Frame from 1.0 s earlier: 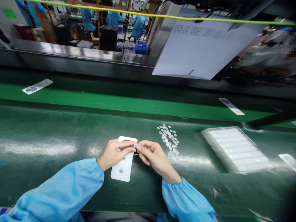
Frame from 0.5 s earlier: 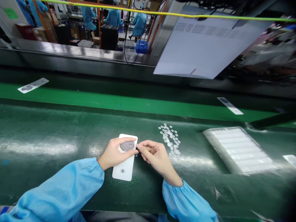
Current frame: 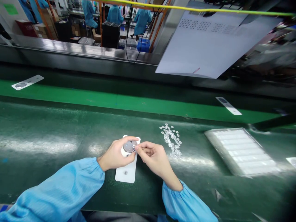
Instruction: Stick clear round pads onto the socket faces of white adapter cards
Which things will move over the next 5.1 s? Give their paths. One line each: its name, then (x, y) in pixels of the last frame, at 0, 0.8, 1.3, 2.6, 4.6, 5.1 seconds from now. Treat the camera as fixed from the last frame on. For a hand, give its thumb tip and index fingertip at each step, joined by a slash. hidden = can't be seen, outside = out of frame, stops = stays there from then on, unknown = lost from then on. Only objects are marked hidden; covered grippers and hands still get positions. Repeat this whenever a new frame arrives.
white adapter card: (128, 160) (126, 160) (119, 154) (113, 79) stops
white adapter card: (228, 105) (228, 105) (228, 105) (228, 105) hidden (114, 155)
left hand: (135, 153)/(139, 140) (135, 147)/(128, 126) (129, 136)/(126, 128) (119, 128)/(118, 131) (108, 120)/(108, 127) (120, 130)/(119, 120)
right hand: (134, 148)/(135, 152) (134, 144)/(140, 147) (125, 161)/(126, 163) (119, 135)/(115, 132) unknown

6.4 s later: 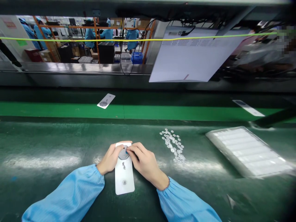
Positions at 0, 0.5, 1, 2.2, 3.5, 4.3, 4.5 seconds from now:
white adapter card: (124, 168) (128, 169) (128, 171) (129, 172) (130, 169) (134, 163) (141, 163)
left hand: (123, 145)/(130, 144) (125, 142)/(130, 143) (124, 144)/(130, 143) (125, 144)/(131, 144) (126, 154)/(127, 155) (124, 150)/(129, 141) (125, 148)/(127, 139)
right hand: (129, 151)/(125, 152) (135, 147)/(132, 149) (131, 152)/(126, 152) stops

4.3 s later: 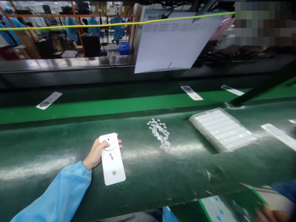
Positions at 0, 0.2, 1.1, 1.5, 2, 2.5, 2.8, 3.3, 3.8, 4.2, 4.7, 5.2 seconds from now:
white adapter card: (112, 158) (115, 158) (107, 161) (107, 161) (107, 162) (102, 163) (106, 164) (102, 173) (95, 171) (97, 169) (100, 169) (96, 171)
left hand: (110, 146)/(116, 136) (111, 144)/(114, 135) (112, 145)/(115, 134) (112, 145)/(114, 132) (114, 144)/(112, 130) (115, 145)/(109, 132) (116, 146)/(109, 131) (122, 152)/(123, 149) (124, 156)/(127, 153) (126, 157)/(126, 155) (126, 158)/(125, 155) (123, 155)/(125, 152)

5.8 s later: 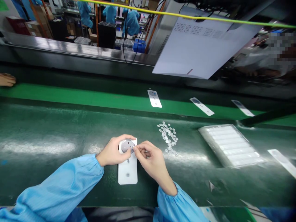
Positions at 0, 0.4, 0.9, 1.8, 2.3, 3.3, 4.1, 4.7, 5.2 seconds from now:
white adapter card: (128, 161) (125, 161) (123, 151) (91, 87) stops
white adapter card: (154, 99) (154, 99) (154, 99) (135, 94) (112, 139) (119, 144) (137, 142) (130, 144) (125, 146)
clear round pad: hidden hidden hidden hidden hidden hidden hidden (175, 150) (163, 147)
small blue film dot: hidden hidden hidden hidden (118, 126) (127, 131) hidden hidden hidden
left hand: (130, 151)/(135, 141) (131, 151)/(134, 136) (127, 133)/(119, 119) (111, 118)/(109, 113) (121, 128)/(121, 126) (121, 132)/(121, 139) (123, 130)/(123, 132) (123, 130)/(124, 133) (123, 135)/(125, 129)
right hand: (135, 148)/(134, 153) (131, 147)/(136, 153) (127, 152)/(128, 157) (134, 99)/(137, 102) (131, 130)/(128, 133) (129, 131)/(127, 134) unknown

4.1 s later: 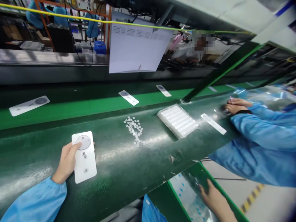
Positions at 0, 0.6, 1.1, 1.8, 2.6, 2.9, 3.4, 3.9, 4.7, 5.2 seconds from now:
white adapter card: (84, 157) (72, 165) (62, 171) (63, 180) (68, 177) (59, 182) (55, 184) (45, 187) (84, 107) (45, 115)
white adapter card: (129, 97) (129, 97) (129, 97) (129, 97) (129, 97) (129, 97) (129, 97) (129, 97) (129, 97) (51, 112)
clear round pad: hidden (141, 141) (126, 145) (97, 153) (99, 153) (97, 151) (96, 150) (93, 151) hidden hidden
left hand: (84, 142)/(89, 142) (84, 143)/(90, 144) (87, 147)/(89, 139) (98, 155)/(99, 152) (101, 159)/(100, 149) (98, 156)/(96, 140) (96, 157)/(92, 135) (94, 153)/(87, 134) (80, 141)/(85, 132) (77, 139)/(80, 131)

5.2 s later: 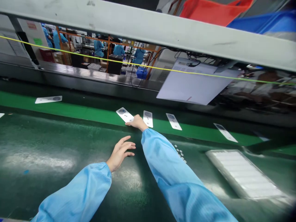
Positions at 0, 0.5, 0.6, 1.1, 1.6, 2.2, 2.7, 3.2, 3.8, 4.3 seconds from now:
white adapter card: (125, 115) (130, 157) (131, 160) (131, 164) (133, 165) (146, 162) (149, 164) (145, 163) (135, 171) (135, 170)
clear round pad: hidden hidden hidden hidden hidden hidden hidden (187, 174) (145, 158) (145, 163)
left hand: (131, 142)/(130, 137) (129, 142)/(124, 134) (132, 147)/(128, 136) (135, 152)/(136, 145) (132, 148)/(137, 146) (131, 145)/(135, 143) (132, 145)/(134, 142) (133, 145)/(132, 139) (146, 163)/(147, 162) (146, 163)/(147, 163)
right hand: (131, 117)/(133, 114) (134, 172)/(139, 162) (142, 164)/(143, 159) (139, 154)/(132, 150) (138, 151)/(136, 154) outside (226, 202)/(219, 196) (194, 175)/(190, 179) (145, 159)/(144, 164) (145, 162)/(145, 168)

